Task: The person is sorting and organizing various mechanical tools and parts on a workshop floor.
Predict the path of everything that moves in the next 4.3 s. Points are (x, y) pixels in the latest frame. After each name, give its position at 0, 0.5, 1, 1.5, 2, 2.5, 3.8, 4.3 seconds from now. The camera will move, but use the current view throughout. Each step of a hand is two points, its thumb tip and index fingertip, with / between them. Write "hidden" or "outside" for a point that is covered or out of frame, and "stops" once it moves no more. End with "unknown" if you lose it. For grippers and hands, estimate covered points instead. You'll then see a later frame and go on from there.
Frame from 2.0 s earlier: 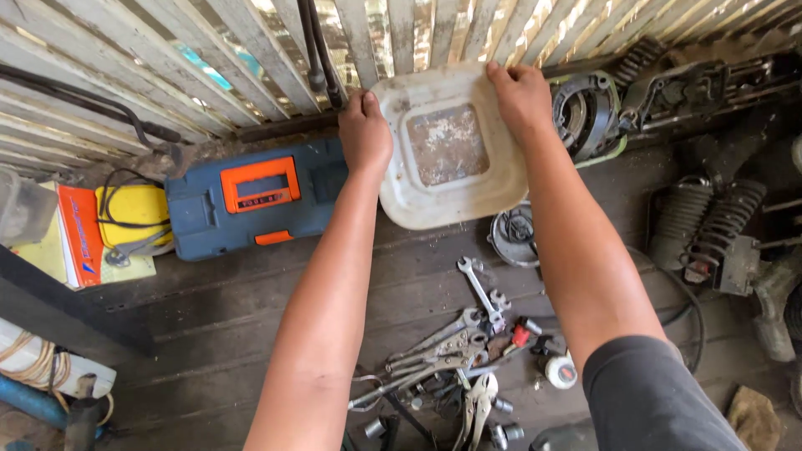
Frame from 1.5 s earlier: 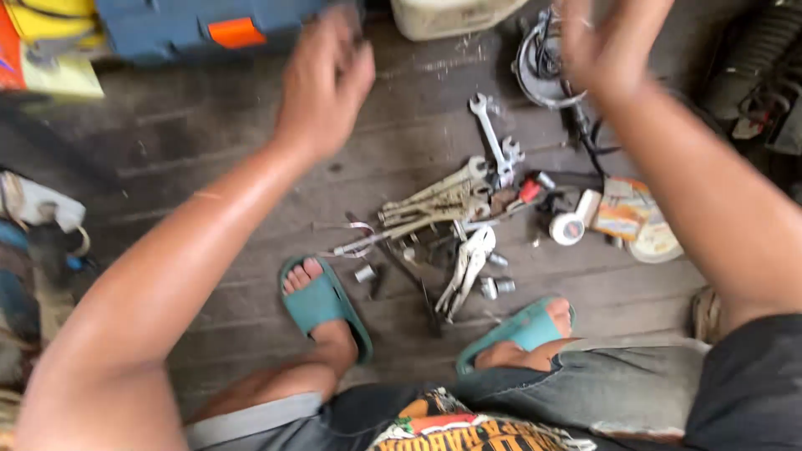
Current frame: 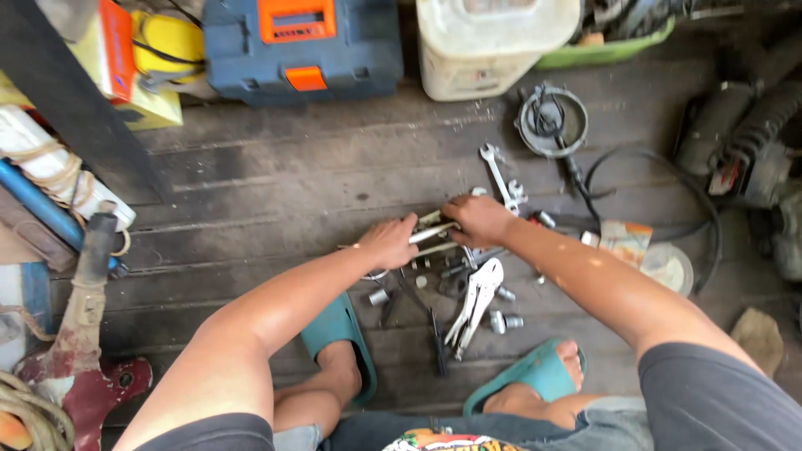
worn curved-jaw locking pliers: (430, 229) (426, 225) (368, 143) (11, 47) (146, 38) outside outside outside
left hand: (411, 245)/(409, 222) (386, 256)/(394, 236) (381, 153)/(377, 182) (10, 21)/(53, 42) (138, 13)/(148, 19) outside outside outside
right hand: (455, 236)/(448, 216) (461, 222)/(460, 217) (406, 138)/(407, 133) (210, 79)/(217, 86) (209, 39)/(210, 49) outside outside outside

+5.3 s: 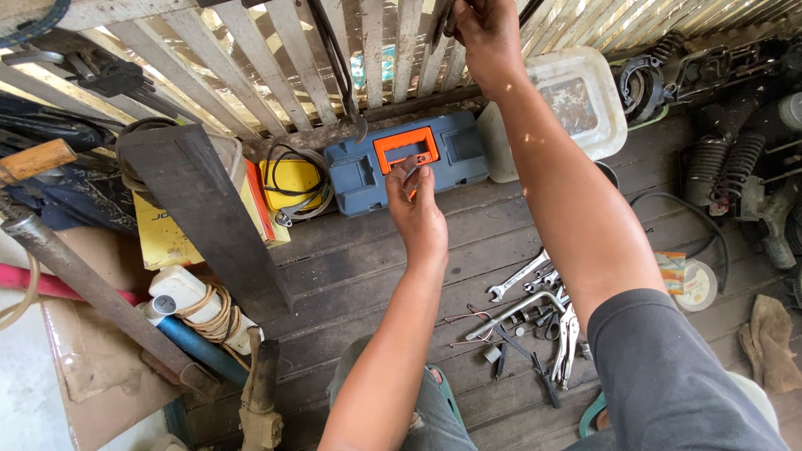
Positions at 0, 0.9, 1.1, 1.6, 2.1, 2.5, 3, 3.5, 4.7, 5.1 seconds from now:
worn curved-jaw locking pliers: (447, 21) (294, 112) (211, 85) (205, 88) (202, 76) (267, 134) (444, 299) (516, 310) (569, 353) (569, 353)
left hand: (424, 170)/(415, 159) (292, 195)/(276, 187) (254, 217)/(235, 211) (238, 225)/(221, 218) (235, 226)/(222, 217) (233, 226)/(220, 216) (408, 171)/(404, 160) (589, 209)/(586, 205) (755, 417)/(756, 386) (658, 363)/(649, 330)
right hand: (456, 1)/(457, 9) (313, 140)/(318, 137) (230, 99)/(235, 93) (208, 63)/(200, 53) (214, 69)/(198, 47) (284, 171)/(280, 158) (443, 301)/(446, 295) (507, 331)/(513, 325) (635, 412)/(641, 404) (564, 383)/(572, 364)

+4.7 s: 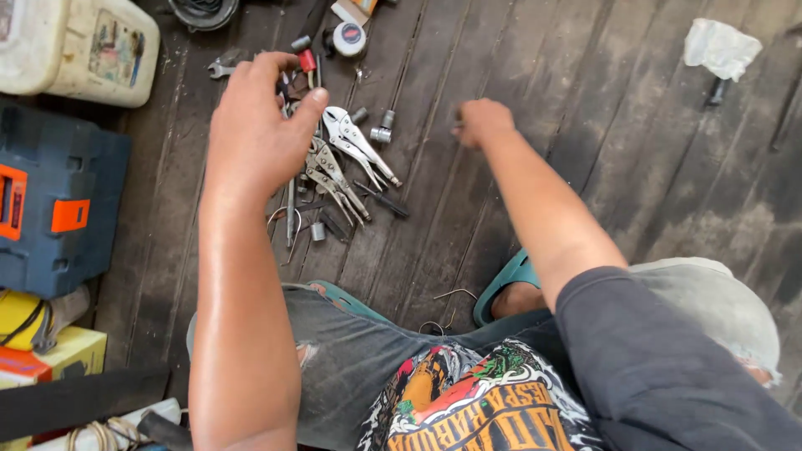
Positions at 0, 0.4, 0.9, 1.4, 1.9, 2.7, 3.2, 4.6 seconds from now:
worn curved-jaw locking pliers: (332, 178) (332, 178) (332, 178) (326, 171) (316, 179) (201, 293) (186, 300) (187, 298)
shiny silver locking pliers: (357, 144) (357, 144) (357, 144) (349, 133) (370, 131) (219, 254) (207, 264) (233, 260)
left hand: (317, 97)/(287, 62) (235, 147)/(212, 121) (319, 244)/(305, 224) (346, 200)/(328, 188) (335, 194)/(320, 186) (226, 303)/(216, 305) (210, 306)/(198, 314) (260, 264)/(222, 272)
right hand: (452, 136)/(456, 121) (356, 195)/(346, 173) (348, 201)/(339, 180) (360, 166)/(366, 140) (369, 164)/(381, 146) (231, 266)/(234, 254) (223, 274)/(219, 257) (322, 219)/(312, 211)

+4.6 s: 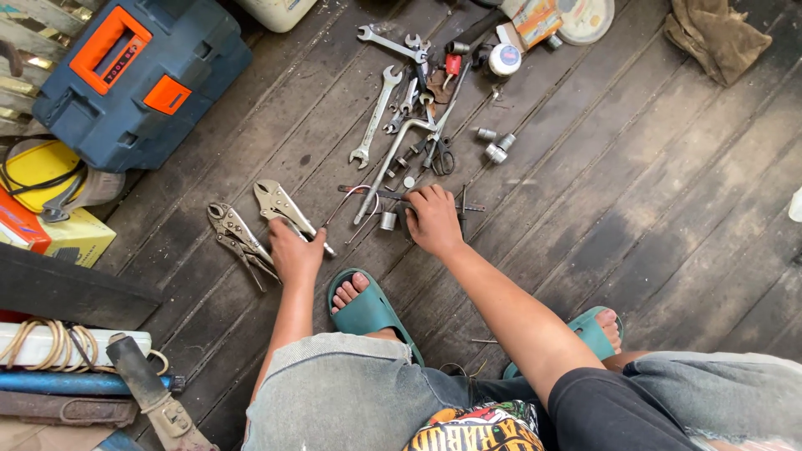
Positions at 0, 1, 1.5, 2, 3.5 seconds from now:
L-shaped metal socket wrench: (385, 167) (393, 158) (386, 170) (409, 189) (427, 184)
black-handled scissors: (439, 148) (456, 145) (458, 154) (528, 185) (544, 166)
left hand: (323, 230)/(281, 221) (373, 206)/(363, 195) (360, 208)/(363, 204) (379, 224)/(380, 215) (371, 189)/(377, 178)
right hand: (410, 212)/(406, 199) (460, 179)/(463, 166) (452, 176)/(463, 171) (526, 198)/(532, 200) (637, 100)/(662, 99)

